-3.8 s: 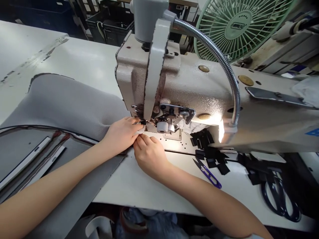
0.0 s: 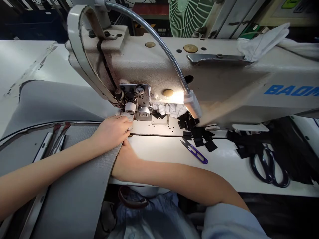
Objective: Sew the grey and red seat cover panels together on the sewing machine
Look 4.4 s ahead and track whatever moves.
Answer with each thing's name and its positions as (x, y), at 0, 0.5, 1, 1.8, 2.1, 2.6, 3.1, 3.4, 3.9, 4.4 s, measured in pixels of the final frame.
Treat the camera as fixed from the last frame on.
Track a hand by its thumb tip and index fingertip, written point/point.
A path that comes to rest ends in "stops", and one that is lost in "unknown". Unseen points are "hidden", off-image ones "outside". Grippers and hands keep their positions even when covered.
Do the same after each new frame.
grey seat cover panel with white strips: (67, 163) (67, 163) (67, 160) (59, 162) (60, 163) (63, 169) (68, 169) (69, 167) (70, 164) (66, 165)
left hand: (128, 128)/(130, 128) (129, 125)/(130, 121) unknown

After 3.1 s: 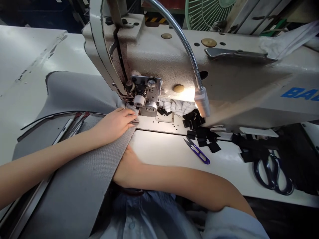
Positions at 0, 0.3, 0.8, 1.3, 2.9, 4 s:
grey seat cover panel with white strips: (75, 156) (76, 155) (76, 152) (73, 152) (78, 149) (80, 154)
left hand: (132, 123)/(137, 119) (134, 119)/(138, 118) (134, 118)/(138, 115) (131, 117)/(137, 116) (132, 117)/(139, 116) (133, 115)/(138, 115)

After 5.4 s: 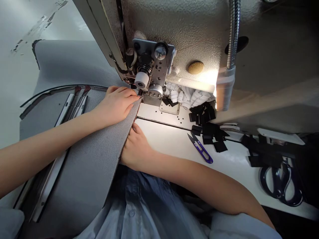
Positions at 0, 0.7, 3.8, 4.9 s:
grey seat cover panel with white strips: (75, 136) (78, 136) (71, 134) (88, 121)
dark red seat cover panel: hidden hidden (72, 217) (95, 187)
left hand: (131, 102)/(141, 100) (134, 99)/(140, 101) (123, 118)/(133, 104) (129, 124)/(139, 109)
right hand: (118, 146)/(119, 147) (121, 142)/(120, 144) (86, 207)/(89, 187) (110, 184)/(107, 174)

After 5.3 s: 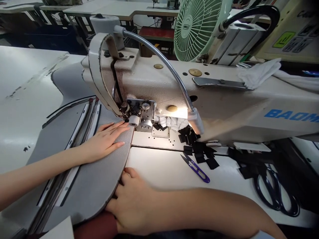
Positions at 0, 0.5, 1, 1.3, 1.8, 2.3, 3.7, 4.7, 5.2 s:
grey seat cover panel with white strips: (80, 146) (84, 135) (86, 127) (84, 131) (86, 121) (89, 115) (85, 102) (85, 96) (86, 104)
dark red seat cover panel: (95, 227) (95, 210) (97, 203) (96, 210) (94, 201) (102, 188) (74, 200) (65, 188) (115, 174)
left hand: (124, 141)/(129, 129) (127, 132)/(123, 130) (123, 134)/(126, 128) (102, 173)/(124, 151) (99, 161)/(126, 151) (108, 148)/(128, 143) (44, 176)/(50, 181) (64, 166)/(91, 155) (119, 164)/(125, 170)
right hand: (105, 228)/(109, 206) (113, 196)/(117, 185) (119, 181)/(122, 170) (114, 188)/(117, 177) (125, 178)/(123, 175) (135, 159)/(133, 159) (128, 136)/(127, 136) (130, 135)/(128, 134) (127, 137)/(127, 133)

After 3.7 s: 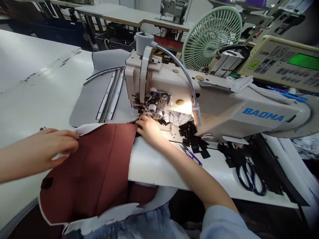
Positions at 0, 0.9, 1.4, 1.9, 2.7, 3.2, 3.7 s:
dark red seat cover panel: (92, 173) (91, 158) (128, 154) (143, 168) (112, 185) (100, 182) (105, 176)
left hand: (70, 149)/(71, 155) (113, 129)/(120, 130) (138, 141)/(140, 148) (162, 151)/(165, 160) (115, 133)/(127, 127) (131, 127)/(135, 128) (138, 120)/(137, 120)

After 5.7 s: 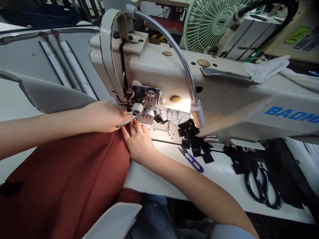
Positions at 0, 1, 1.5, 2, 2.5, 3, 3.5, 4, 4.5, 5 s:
grey seat cover panel with white strips: (57, 70) (49, 85) (42, 92) (9, 67) (32, 93) (42, 85) (49, 92) (46, 89) (45, 87) (48, 87)
dark red seat cover panel: (75, 183) (79, 181) (95, 181) (105, 159) (89, 171) (98, 163) (99, 162) (100, 161) (99, 160) (102, 155)
left hand: (123, 120)/(125, 120) (130, 124)/(127, 126) (115, 130)/(123, 124) (99, 123)/(100, 127) (112, 141)/(127, 129) (119, 131)/(130, 121) (119, 131)/(132, 122) (119, 129)/(129, 121) (120, 127)/(134, 120) (122, 124)/(133, 119)
right hand: (128, 144)/(123, 125) (120, 147)/(114, 136) (121, 149)/(120, 136) (122, 162)/(112, 155) (108, 166)/(107, 157) (116, 154)/(115, 144) (119, 152)/(115, 143) (119, 153)/(116, 145) (121, 151)/(116, 143) (121, 147)/(118, 139)

